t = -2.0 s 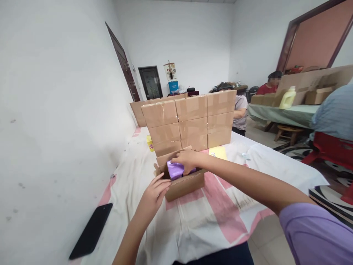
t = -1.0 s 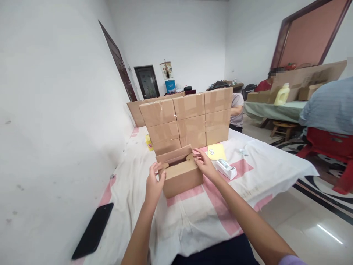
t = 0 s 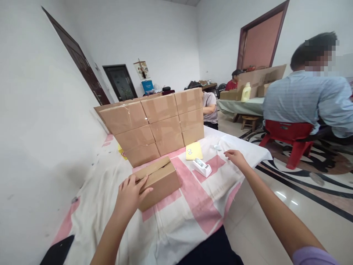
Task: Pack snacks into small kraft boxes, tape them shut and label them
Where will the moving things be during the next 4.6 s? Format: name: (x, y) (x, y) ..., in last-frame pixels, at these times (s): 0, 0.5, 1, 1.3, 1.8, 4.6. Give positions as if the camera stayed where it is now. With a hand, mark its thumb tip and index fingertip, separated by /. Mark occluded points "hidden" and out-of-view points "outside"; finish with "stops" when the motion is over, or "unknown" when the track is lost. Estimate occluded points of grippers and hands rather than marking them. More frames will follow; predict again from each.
right hand: (226, 154)/(223, 155) (204, 164)/(206, 166) (202, 164)/(204, 166) (200, 165)/(203, 165) (207, 167)/(207, 167) (149, 166)/(152, 166)

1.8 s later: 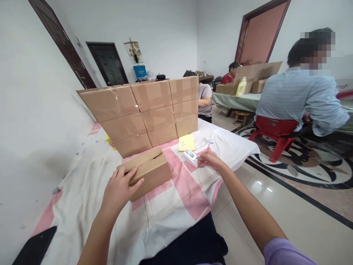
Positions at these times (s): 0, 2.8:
right hand: (199, 159)/(200, 159) (140, 157)/(143, 157)

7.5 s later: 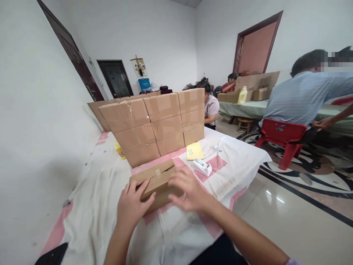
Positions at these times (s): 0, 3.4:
small kraft box: (157, 184) (212, 127)
left hand: (150, 191)/(148, 180) outside/(40, 193)
right hand: (164, 208)/(162, 190) (162, 188)/(152, 193)

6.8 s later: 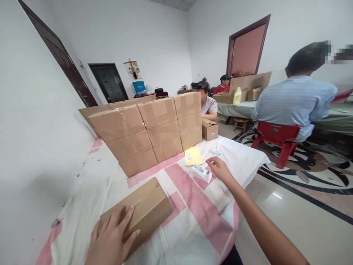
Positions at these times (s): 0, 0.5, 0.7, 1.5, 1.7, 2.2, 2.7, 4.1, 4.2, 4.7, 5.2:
right hand: (208, 163)/(205, 164) (202, 168)/(205, 170) unknown

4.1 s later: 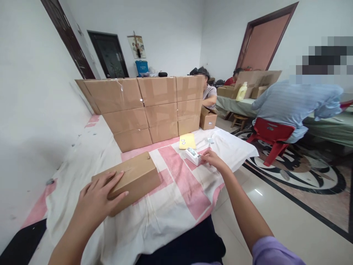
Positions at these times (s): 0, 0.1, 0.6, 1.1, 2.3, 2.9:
long kraft box: (128, 181) (128, 180) (127, 182) (128, 183) (146, 176) (145, 177)
left hand: (123, 188)/(120, 173) (123, 188)/(121, 173) (120, 188)/(121, 173) (122, 188)/(121, 172) (144, 183)/(142, 167) (144, 183)/(143, 167)
right hand: (200, 158)/(204, 155) (199, 157)/(203, 154) (200, 158)/(201, 155) (200, 161)/(200, 156) (156, 158)/(153, 144) (154, 162)/(148, 143)

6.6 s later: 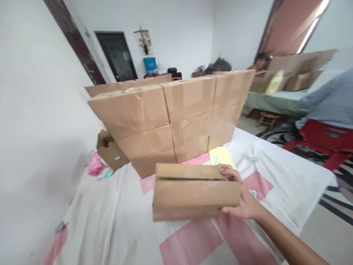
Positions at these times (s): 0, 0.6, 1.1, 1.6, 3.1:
long kraft box: (196, 191) (281, 151) (227, 168) (201, 181) (200, 180)
right hand: (221, 209)/(222, 173) (284, 169)/(315, 154) (243, 189)/(263, 168) (218, 205)/(228, 174) (209, 204)/(220, 171)

